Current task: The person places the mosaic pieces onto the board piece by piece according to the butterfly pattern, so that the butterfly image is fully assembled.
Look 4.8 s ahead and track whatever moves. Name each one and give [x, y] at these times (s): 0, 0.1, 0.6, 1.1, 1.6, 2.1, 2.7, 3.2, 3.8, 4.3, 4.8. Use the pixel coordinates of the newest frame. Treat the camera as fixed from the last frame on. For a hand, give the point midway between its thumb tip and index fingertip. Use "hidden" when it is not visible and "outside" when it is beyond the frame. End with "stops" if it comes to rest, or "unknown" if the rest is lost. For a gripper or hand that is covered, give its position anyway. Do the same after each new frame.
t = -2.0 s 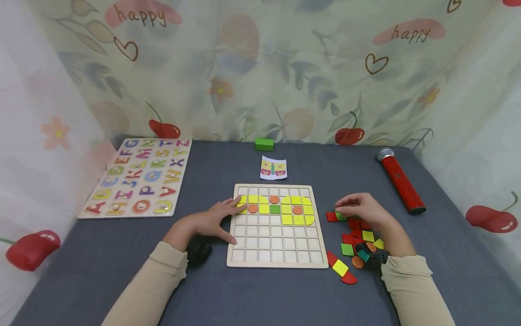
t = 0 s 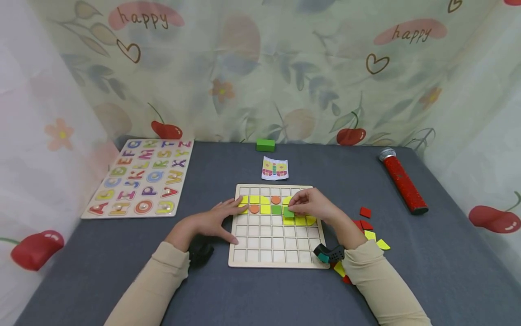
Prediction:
green square tile: [288, 212] [284, 214] [277, 219] stops
yellow square tile: [370, 235] [370, 235] [370, 235] [370, 235] [370, 235] [370, 235] [370, 235] [370, 235] [355, 227] [328, 218] [290, 213]
right hand: [288, 207] [284, 208] [277, 215] [282, 215] [309, 210] [340, 214] [365, 228] [365, 234] [353, 221] [325, 212] [291, 208]

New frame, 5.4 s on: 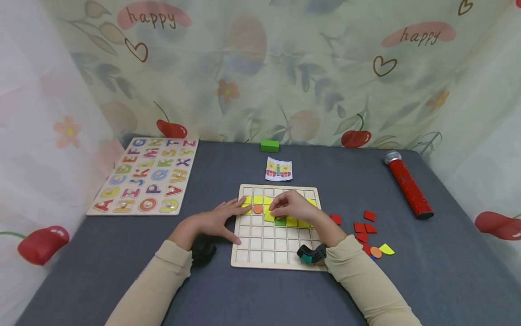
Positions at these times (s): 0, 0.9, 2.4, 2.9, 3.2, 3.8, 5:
yellow square tile: hidden hidden [345, 270] [344, 270] [345, 268] [334, 250] [260, 219]
right hand: [270, 211] [273, 218] [342, 262] [341, 266] [341, 264] [332, 245] [261, 214]

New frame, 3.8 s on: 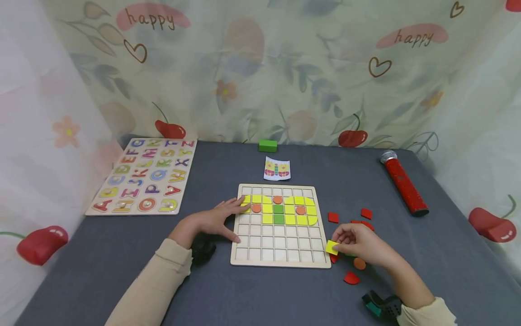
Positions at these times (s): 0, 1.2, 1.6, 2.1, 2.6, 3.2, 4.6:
yellow square tile: [332, 247] [259, 217] stops
right hand: [329, 243] [260, 213] [257, 214] [257, 216] [277, 217] [333, 223] [375, 240]

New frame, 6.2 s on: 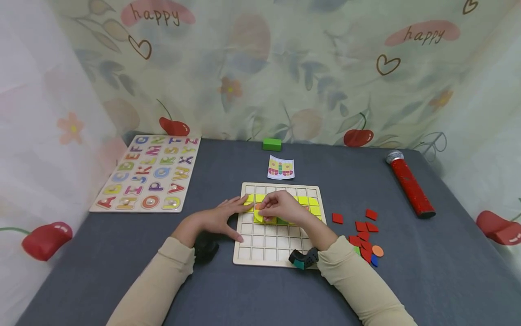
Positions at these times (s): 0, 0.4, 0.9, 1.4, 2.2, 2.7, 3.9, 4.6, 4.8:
yellow quarter-circle tile: [258, 215] [248, 217] stops
right hand: [260, 211] [249, 213] [250, 214] [248, 216] [248, 215] [262, 215] [359, 214] [366, 224] [364, 222]

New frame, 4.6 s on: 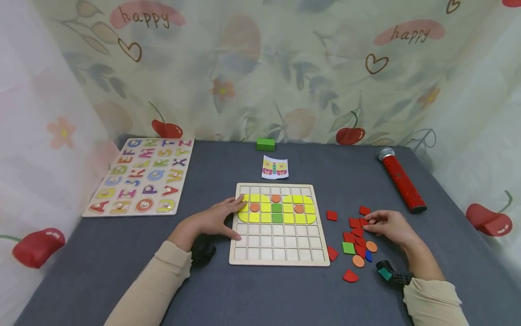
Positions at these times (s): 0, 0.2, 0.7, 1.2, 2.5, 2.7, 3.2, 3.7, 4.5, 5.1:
red quarter-circle tile: [364, 222] [356, 222] [358, 224] [357, 225] [313, 230] stops
red square tile: [354, 223] [348, 224] [348, 224] [348, 224] [348, 224] [348, 224] [348, 224] [347, 223] [341, 216] [307, 224]
right hand: [360, 221] [358, 219] [350, 220] [352, 225] [310, 226] [310, 226] [328, 213] [343, 218] [338, 210] [306, 218]

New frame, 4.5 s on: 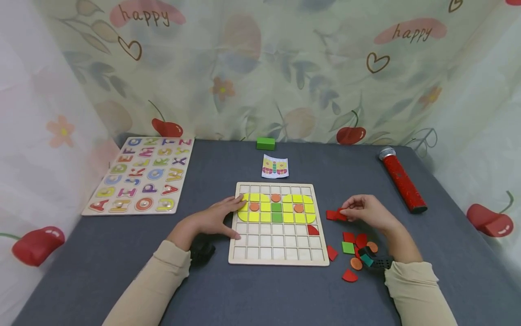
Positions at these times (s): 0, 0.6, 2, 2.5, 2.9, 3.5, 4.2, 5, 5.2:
red square tile: [341, 216] [307, 224] [301, 230] stops
red square tile: [331, 215] [331, 215] [331, 215] [332, 215] [332, 213] [313, 211] [290, 228] stops
right hand: [338, 209] [306, 217] [332, 208] [330, 211] [329, 209] [311, 206] [288, 224] [311, 229] [325, 231]

